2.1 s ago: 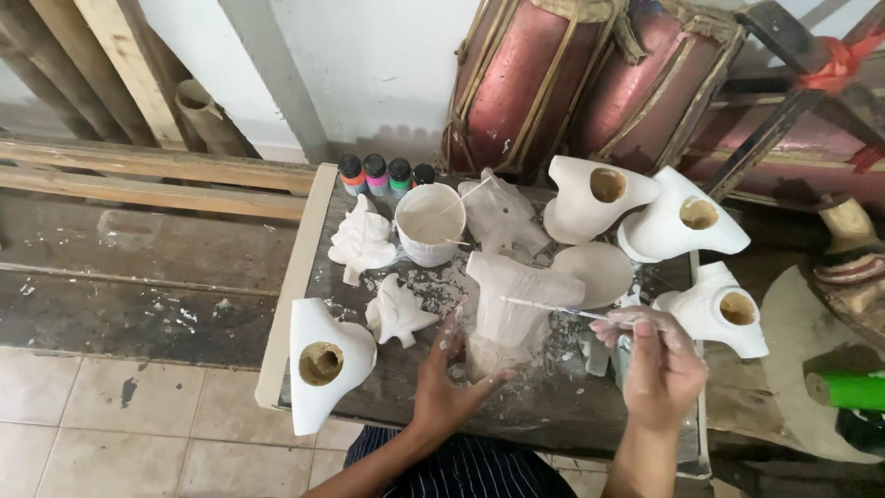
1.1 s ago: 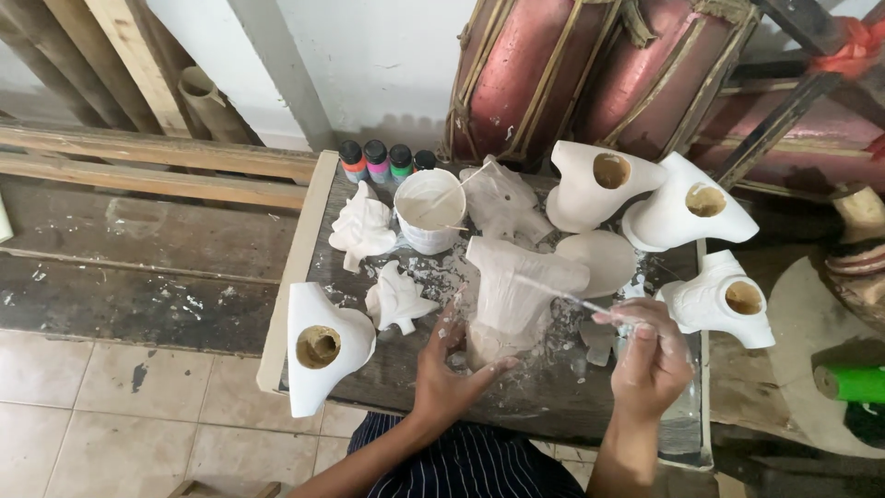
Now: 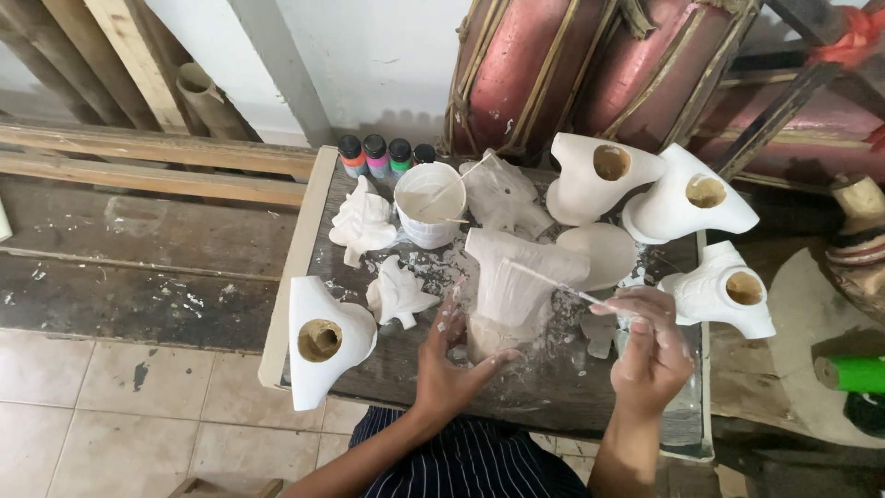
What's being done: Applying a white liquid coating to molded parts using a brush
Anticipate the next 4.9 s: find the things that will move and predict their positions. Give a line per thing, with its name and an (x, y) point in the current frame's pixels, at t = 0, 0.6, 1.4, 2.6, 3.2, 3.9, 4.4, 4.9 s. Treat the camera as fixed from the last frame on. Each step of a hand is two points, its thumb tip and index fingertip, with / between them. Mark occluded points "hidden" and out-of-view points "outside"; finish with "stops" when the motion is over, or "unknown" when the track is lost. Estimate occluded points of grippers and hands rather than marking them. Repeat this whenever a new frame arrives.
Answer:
thin paintbrush: (574, 292) (560, 320) (580, 321) (594, 324) (491, 185) (430, 182) (600, 282) (590, 314)
off-white puppet torso with bare wooden base: (512, 290) (512, 287) (509, 288) (511, 288) (513, 298) (497, 295) (493, 291) (501, 295)
left hand: (513, 358)/(453, 292) (512, 354)/(451, 286) (513, 353)/(457, 283) (515, 353)/(465, 280) (511, 361)/(467, 298) (495, 356)/(456, 299) stops
right hand: (634, 317)/(612, 307) (626, 323)/(602, 321) (654, 331)/(628, 331) (670, 327)/(641, 329) (526, 178)/(511, 179) (428, 183)/(419, 194) (684, 293)/(668, 284) (657, 328)/(638, 322)

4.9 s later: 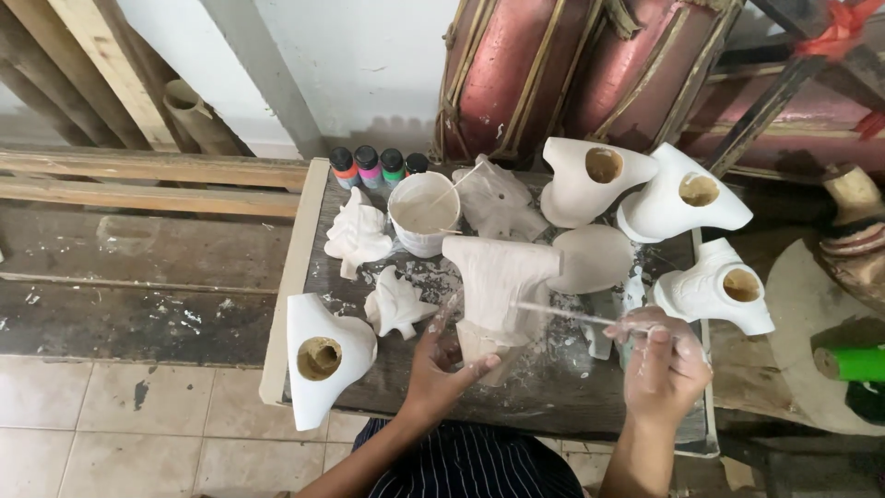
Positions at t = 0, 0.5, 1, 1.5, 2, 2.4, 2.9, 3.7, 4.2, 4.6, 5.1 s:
thin paintbrush: (588, 318) (580, 337) (588, 334) (591, 324) (605, 311) (594, 342) (628, 302) (405, 199) (465, 180) (592, 306) (587, 304)
left hand: (494, 360)/(455, 297) (496, 362)/(459, 296) (498, 363)/(463, 295) (496, 365)/(467, 299) (494, 373)/(467, 305) (498, 378)/(472, 306) (506, 373)/(472, 299) (499, 367)/(462, 308) (498, 361)/(470, 300) (488, 359)/(467, 298) (490, 362)/(466, 299)
right hand: (655, 331)/(636, 324) (665, 336)/(629, 336) (668, 330)/(635, 333) (670, 326)/(637, 328) (677, 325)/(649, 318) (679, 339)/(640, 343) (714, 319)/(684, 315) (413, 200)/(424, 204) (502, 160)/(482, 169) (668, 315)/(652, 306) (664, 321)/(642, 316)

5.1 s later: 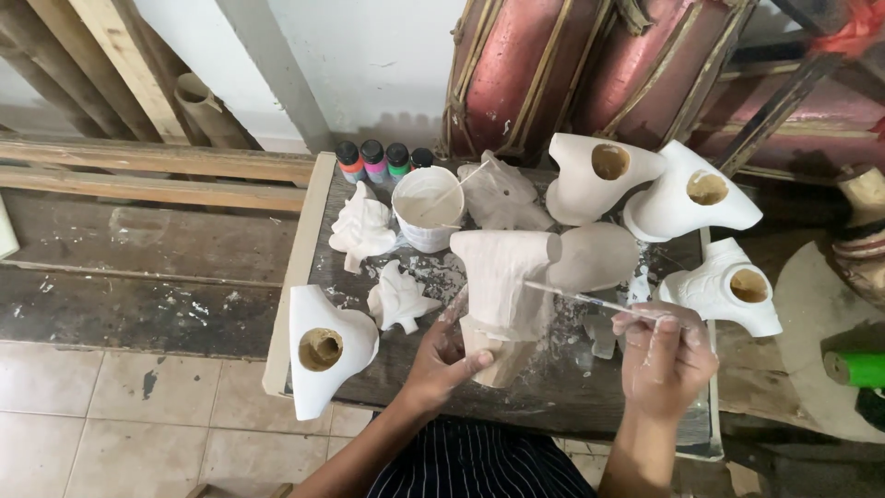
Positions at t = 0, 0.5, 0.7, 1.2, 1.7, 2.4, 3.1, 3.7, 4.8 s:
thin paintbrush: (590, 300) (594, 315) (584, 326) (589, 327) (600, 319) (608, 308) (595, 323) (600, 337) (618, 338)
off-white puppet torso with bare wooden base: (503, 300) (503, 299) (505, 301) (505, 301) (505, 300) (504, 297) (506, 298) (511, 301) (522, 307)
left hand: (491, 356)/(469, 293) (491, 355)/(469, 290) (489, 357)/(468, 292) (492, 360)/(469, 292) (498, 362)/(467, 287) (507, 364)/(460, 280) (516, 362)/(455, 281) (525, 369)/(458, 284) (516, 374)/(483, 297)
right hand: (668, 318)/(646, 313) (673, 323)/(625, 333) (670, 322)/(642, 329) (669, 326)/(639, 332) (675, 330)/(649, 328) (677, 327)/(655, 319) (678, 326)/(646, 329) (672, 329)/(642, 335) (711, 328)/(686, 336)

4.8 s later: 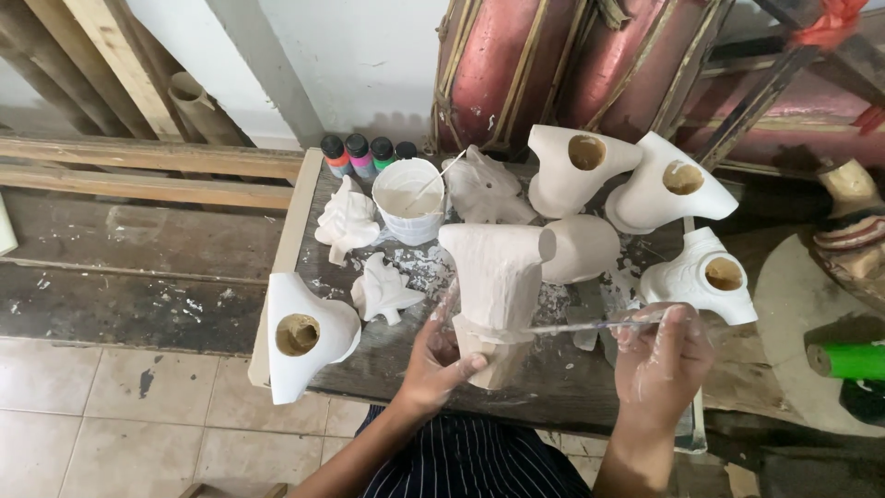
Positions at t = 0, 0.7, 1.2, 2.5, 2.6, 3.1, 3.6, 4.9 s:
thin paintbrush: (588, 325) (590, 303) (578, 317) (555, 310) (560, 293) (548, 297) (409, 176) (544, 298)
off-white puppet torso with bare wooden base: (495, 296) (498, 302) (495, 300) (474, 285) (471, 284) (472, 283) (477, 292) (466, 283)
left hand: (487, 361)/(458, 287) (473, 358)/(471, 294) (475, 362)/(457, 291) (475, 349)/(422, 275) (478, 349)/(421, 267) (474, 347)/(420, 269) (479, 359)/(430, 294) (470, 345)/(421, 273)
right hand: (676, 313)/(653, 321) (684, 308)/(645, 309) (671, 323)/(637, 324) (628, 308)/(602, 308) (637, 303)/(613, 301) (625, 291)/(601, 295) (405, 179)/(405, 181) (612, 293)/(593, 295)

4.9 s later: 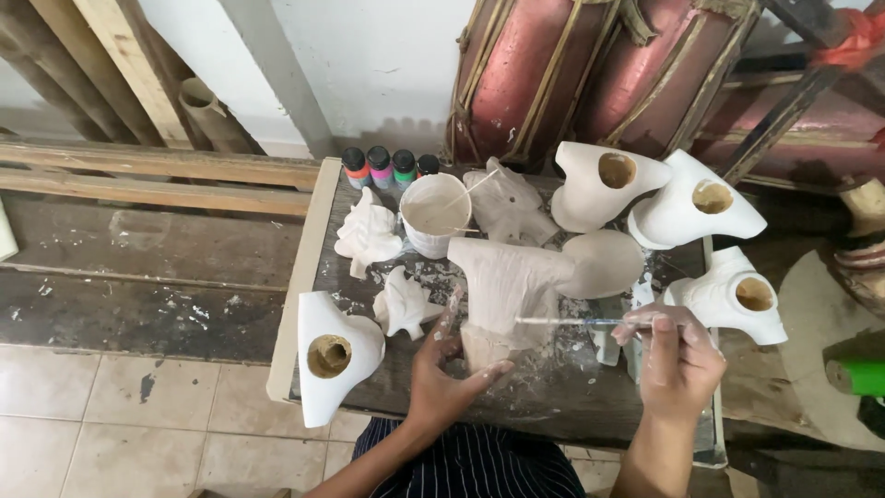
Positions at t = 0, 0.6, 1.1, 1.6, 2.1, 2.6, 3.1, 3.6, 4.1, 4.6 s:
thin paintbrush: (586, 321) (581, 332) (599, 312) (613, 312) (623, 314) (619, 322) (608, 327) (597, 341) (605, 345) (614, 350)
off-white puppet torso with bare wooden base: (503, 303) (504, 303) (506, 308) (507, 310) (512, 313) (514, 316) (516, 313) (520, 316) stops
left hand: (509, 367)/(456, 291) (507, 367)/(454, 290) (512, 371)/(458, 292) (514, 376)/(460, 300) (515, 379)/(468, 301) (515, 374)/(479, 304) (510, 370)/(479, 309) (516, 377)/(481, 305) (503, 372)/(484, 310) (494, 371)/(486, 317)
right hand: (661, 318)/(637, 319) (657, 338)/(632, 332) (656, 338)/(640, 324) (680, 342)/(663, 328) (693, 346)/(671, 339) (698, 347)/(677, 337) (692, 345)/(667, 341) (689, 342)/(660, 340) (692, 342)/(662, 344) (694, 344)/(666, 347)

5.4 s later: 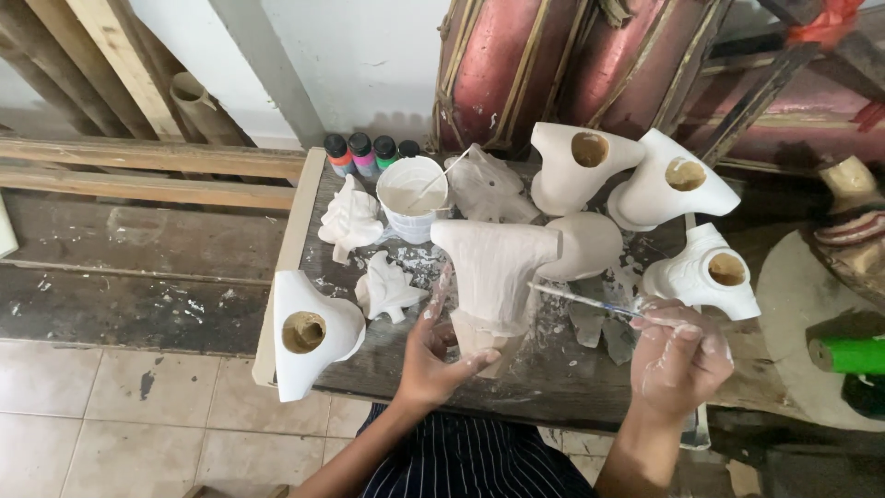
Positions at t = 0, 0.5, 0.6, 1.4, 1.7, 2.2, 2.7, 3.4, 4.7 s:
thin paintbrush: (602, 304) (618, 299) (618, 300) (608, 303) (616, 296) (605, 286) (591, 287) (575, 283) (626, 284)
off-white puppet torso with bare wooden base: (492, 288) (497, 295) (497, 294) (495, 296) (494, 297) (492, 296) (489, 295) (492, 286) (511, 279)
left hand: (498, 355)/(443, 268) (500, 362)/(453, 283) (501, 360)/(453, 285) (509, 364)/(439, 281) (507, 367)/(436, 287) (504, 370)/(433, 290) (502, 366)/(433, 290) (507, 350)/(435, 275) (504, 321)/(441, 259)
right hand: (689, 324)/(663, 320) (698, 331)/(684, 324) (704, 333)/(682, 320) (694, 331)/(669, 323) (693, 326)/(672, 322) (683, 325)/(665, 313) (667, 317)/(648, 306) (651, 302)/(629, 294) (715, 307)/(685, 302)

